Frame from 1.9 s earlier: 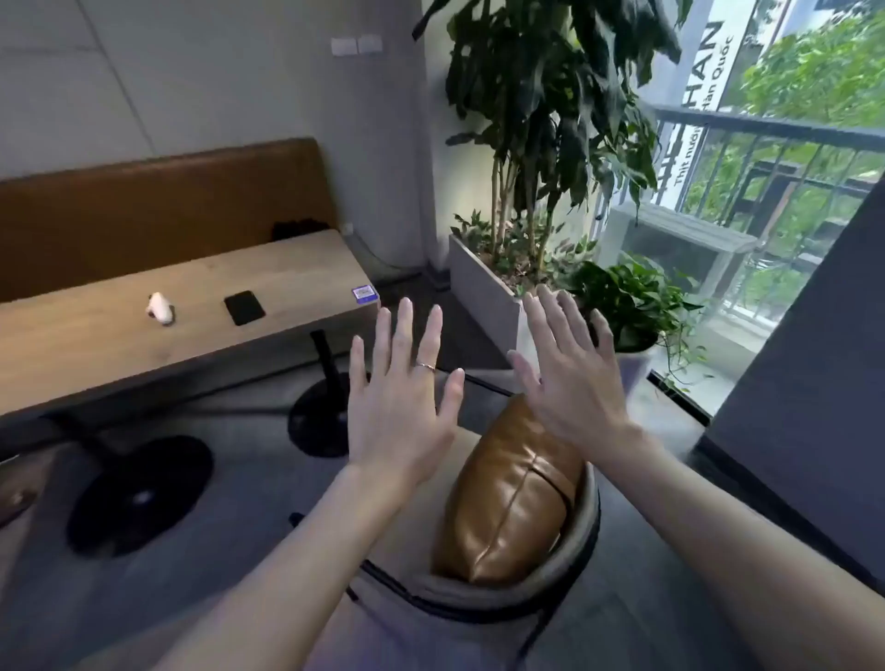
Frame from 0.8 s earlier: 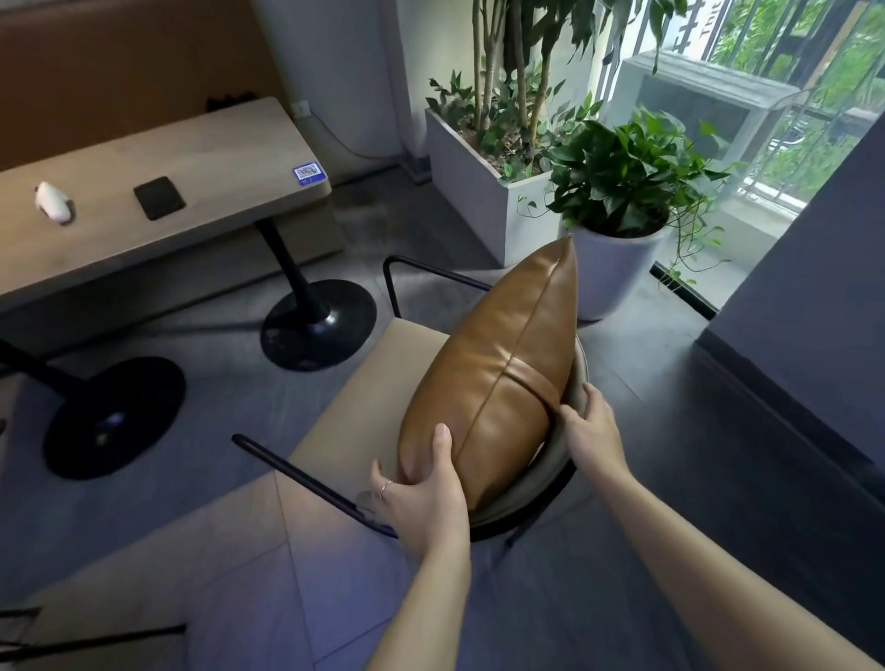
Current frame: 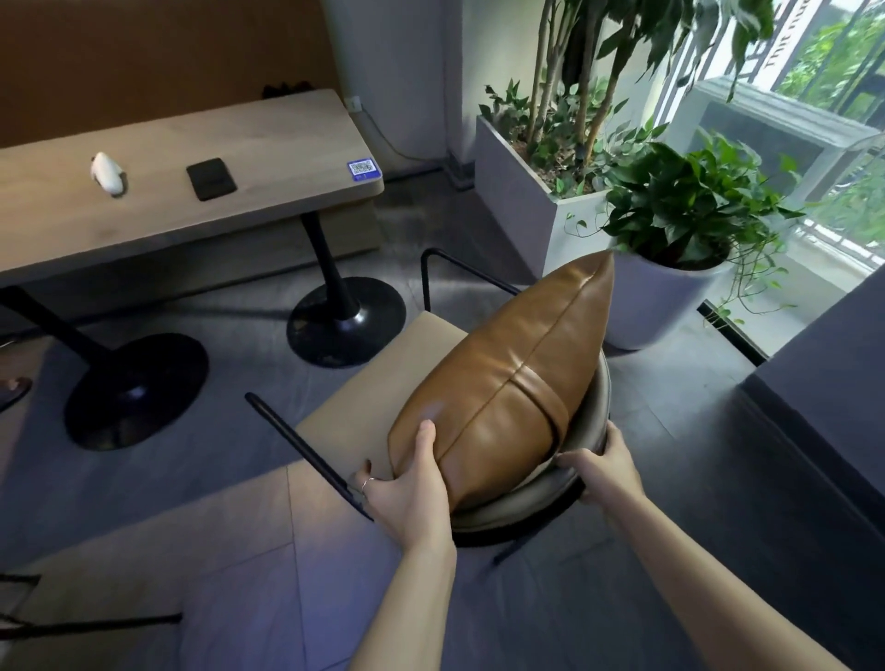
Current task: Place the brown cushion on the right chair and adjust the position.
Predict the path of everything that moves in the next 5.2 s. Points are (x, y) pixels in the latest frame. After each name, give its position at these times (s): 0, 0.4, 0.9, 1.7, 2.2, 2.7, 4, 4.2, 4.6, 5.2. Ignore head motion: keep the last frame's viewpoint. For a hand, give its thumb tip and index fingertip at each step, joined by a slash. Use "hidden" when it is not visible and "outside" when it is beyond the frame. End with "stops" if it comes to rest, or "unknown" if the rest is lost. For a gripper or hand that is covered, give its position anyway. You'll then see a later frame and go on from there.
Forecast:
grey armchair with black metal frame: (436, 415) (365, 376) (327, 356) (265, 330) (256, 318) (289, 302) (323, 358) (320, 361) (316, 368) (319, 379)
brown leather cushion: (505, 380) (401, 338) (369, 316) (275, 283) (260, 272) (275, 254) (269, 324) (266, 323) (257, 324) (265, 326)
left hand: (420, 415)/(368, 449) (335, 360)/(291, 393) (318, 341)/(287, 361) (194, 292)/(169, 324) (176, 276)/(160, 305) (231, 205)/(237, 200) (388, 317)/(363, 236) (388, 318)/(363, 234) (387, 321)/(362, 234) (377, 284)/(358, 229)
right hand: (553, 458)/(581, 420) (459, 417)/(491, 403) (447, 401)/(468, 399) (315, 356)/(370, 366) (300, 344)/(342, 358) (388, 310)/(426, 305) (380, 301)/(404, 293) (380, 301)/(404, 293) (378, 297)/(398, 289) (384, 309)/(403, 313)

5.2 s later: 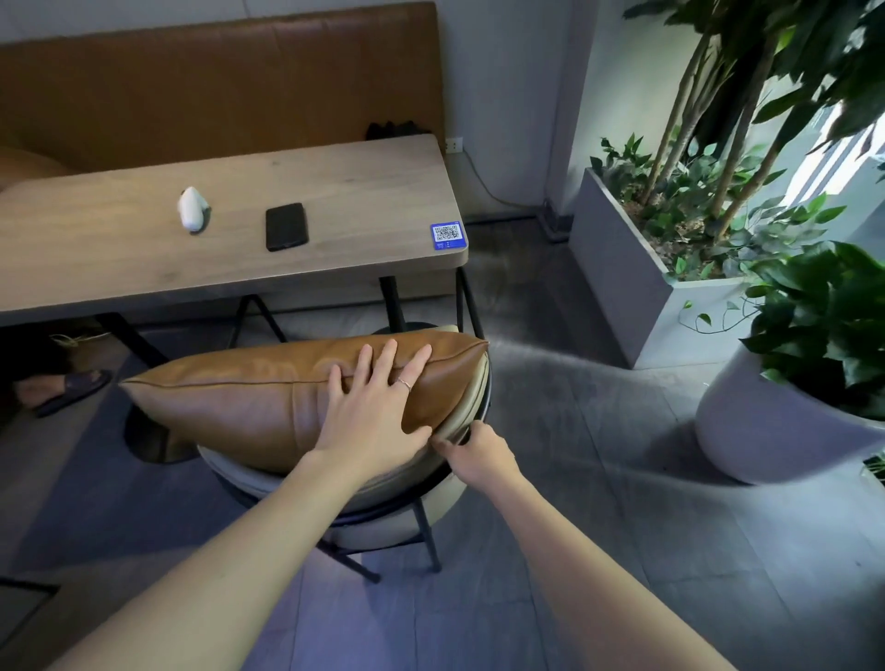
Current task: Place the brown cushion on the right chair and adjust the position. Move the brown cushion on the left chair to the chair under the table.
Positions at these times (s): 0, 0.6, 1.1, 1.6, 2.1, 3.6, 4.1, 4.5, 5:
grey armchair with black metal frame: (353, 463) (355, 425) stops
brown leather cushion: (304, 398) (338, 416) stops
grey armchair with black metal frame: hidden outside outside outside outside outside outside outside (41, 537)
left hand: (430, 414)/(420, 338) outside/(8, 278) unknown
right hand: (435, 437)/(460, 437) (102, 337)/(157, 305) unknown

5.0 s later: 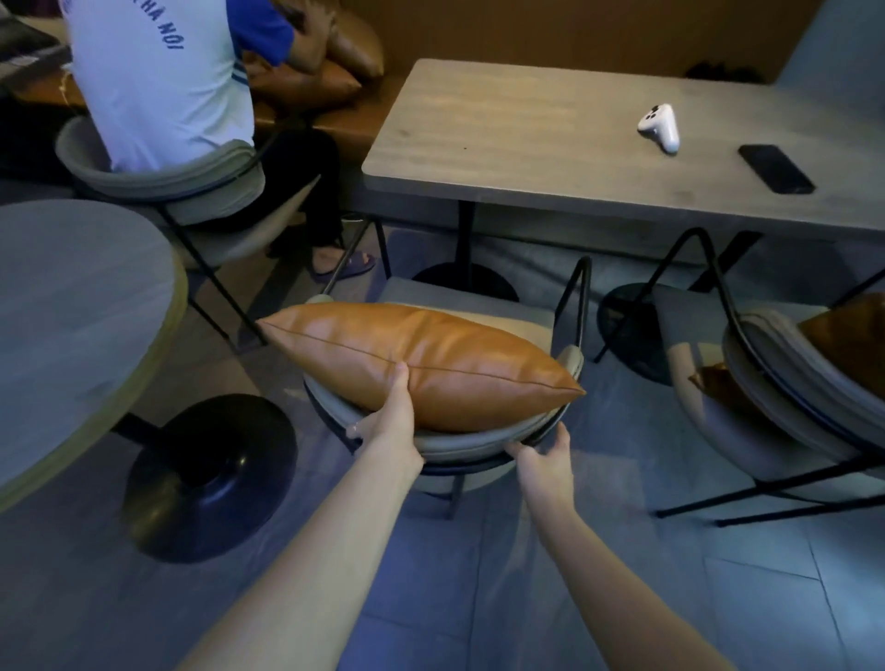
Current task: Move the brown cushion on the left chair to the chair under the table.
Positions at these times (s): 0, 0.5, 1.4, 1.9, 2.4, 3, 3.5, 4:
grey armchair with black metal frame: (449, 394) (440, 378) (465, 361) (463, 365) (468, 361) stops
brown leather cushion: (422, 364) (443, 351) (476, 326) (475, 327) (460, 310) stops
left hand: (400, 349)/(358, 416) (353, 294)/(335, 343) (390, 289)/(368, 324) (369, 295)/(353, 326) (363, 274)/(354, 308) (364, 280)/(356, 308) (362, 281)/(358, 299) (359, 282)/(353, 298)
right hand: (499, 433)/(552, 418) (429, 397)/(536, 420) (423, 391)/(442, 399) (381, 375)/(382, 370) (390, 393)/(383, 359) (378, 371)/(368, 332) (383, 387)/(374, 340) (382, 389)/(371, 341)

